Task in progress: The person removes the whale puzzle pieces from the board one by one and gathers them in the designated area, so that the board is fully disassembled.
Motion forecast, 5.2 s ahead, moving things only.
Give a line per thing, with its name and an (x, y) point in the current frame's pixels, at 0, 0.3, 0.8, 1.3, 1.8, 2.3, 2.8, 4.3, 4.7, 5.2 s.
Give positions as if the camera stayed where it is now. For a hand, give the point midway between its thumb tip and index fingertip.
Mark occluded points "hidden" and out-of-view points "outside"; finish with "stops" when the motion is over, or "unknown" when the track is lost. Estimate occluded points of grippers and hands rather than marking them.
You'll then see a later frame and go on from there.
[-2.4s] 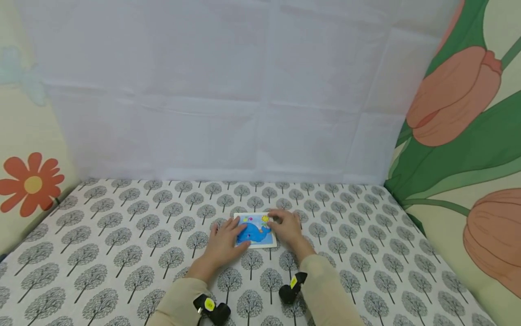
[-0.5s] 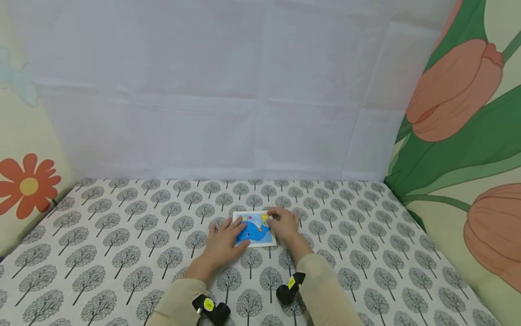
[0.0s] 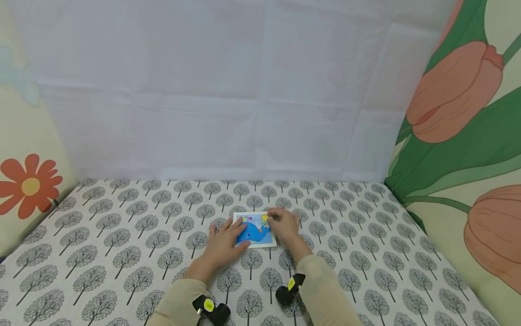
puzzle piece with yellow sun: (265, 218) (264, 217) (265, 217) (265, 217) (265, 217) (265, 217) (265, 217) (265, 217) (267, 215) (276, 208)
right hand: (251, 215) (251, 215) (251, 213) (250, 212) (250, 213) (250, 214) (251, 213) (251, 212) (254, 210) (261, 202)

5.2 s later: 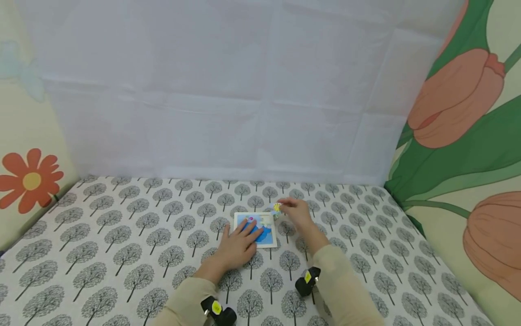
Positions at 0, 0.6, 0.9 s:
puzzle piece with yellow sun: (277, 208) (299, 194) (311, 192)
right hand: (262, 203) (284, 191) (297, 187)

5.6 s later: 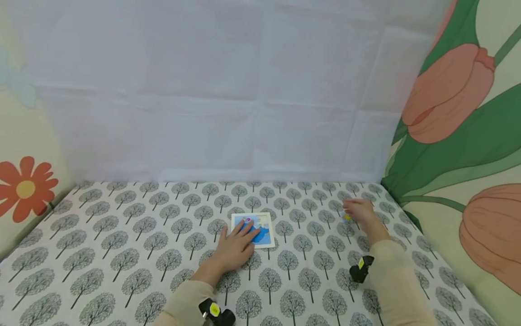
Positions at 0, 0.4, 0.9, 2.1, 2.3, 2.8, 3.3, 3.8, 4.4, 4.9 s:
right hand: (326, 200) (309, 199) (289, 200) (250, 209) (248, 212) (245, 215) stops

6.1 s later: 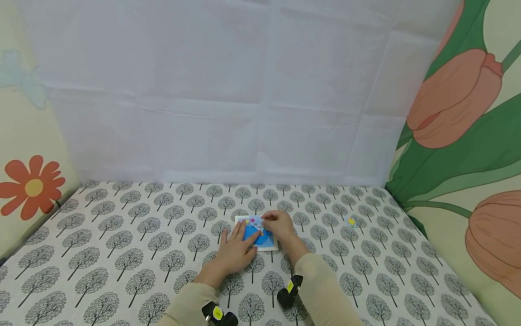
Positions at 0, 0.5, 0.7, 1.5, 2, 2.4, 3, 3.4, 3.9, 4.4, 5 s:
puzzle piece with pink spot: (254, 221) (260, 216) (263, 214) (284, 207) (309, 199) (320, 200) (333, 207) (336, 212) (335, 217) stops
right hand: (246, 219) (251, 214) (254, 213) (275, 205) (298, 198) (309, 200) (322, 205) (323, 209) (324, 214) stops

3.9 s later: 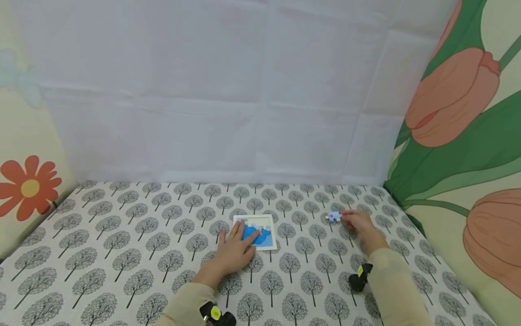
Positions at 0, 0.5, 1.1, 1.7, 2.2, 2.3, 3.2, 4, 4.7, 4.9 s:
right hand: (323, 213) (323, 215) (324, 214) (324, 213) (324, 209) (323, 208) (285, 204) (255, 211) (234, 215) (232, 216)

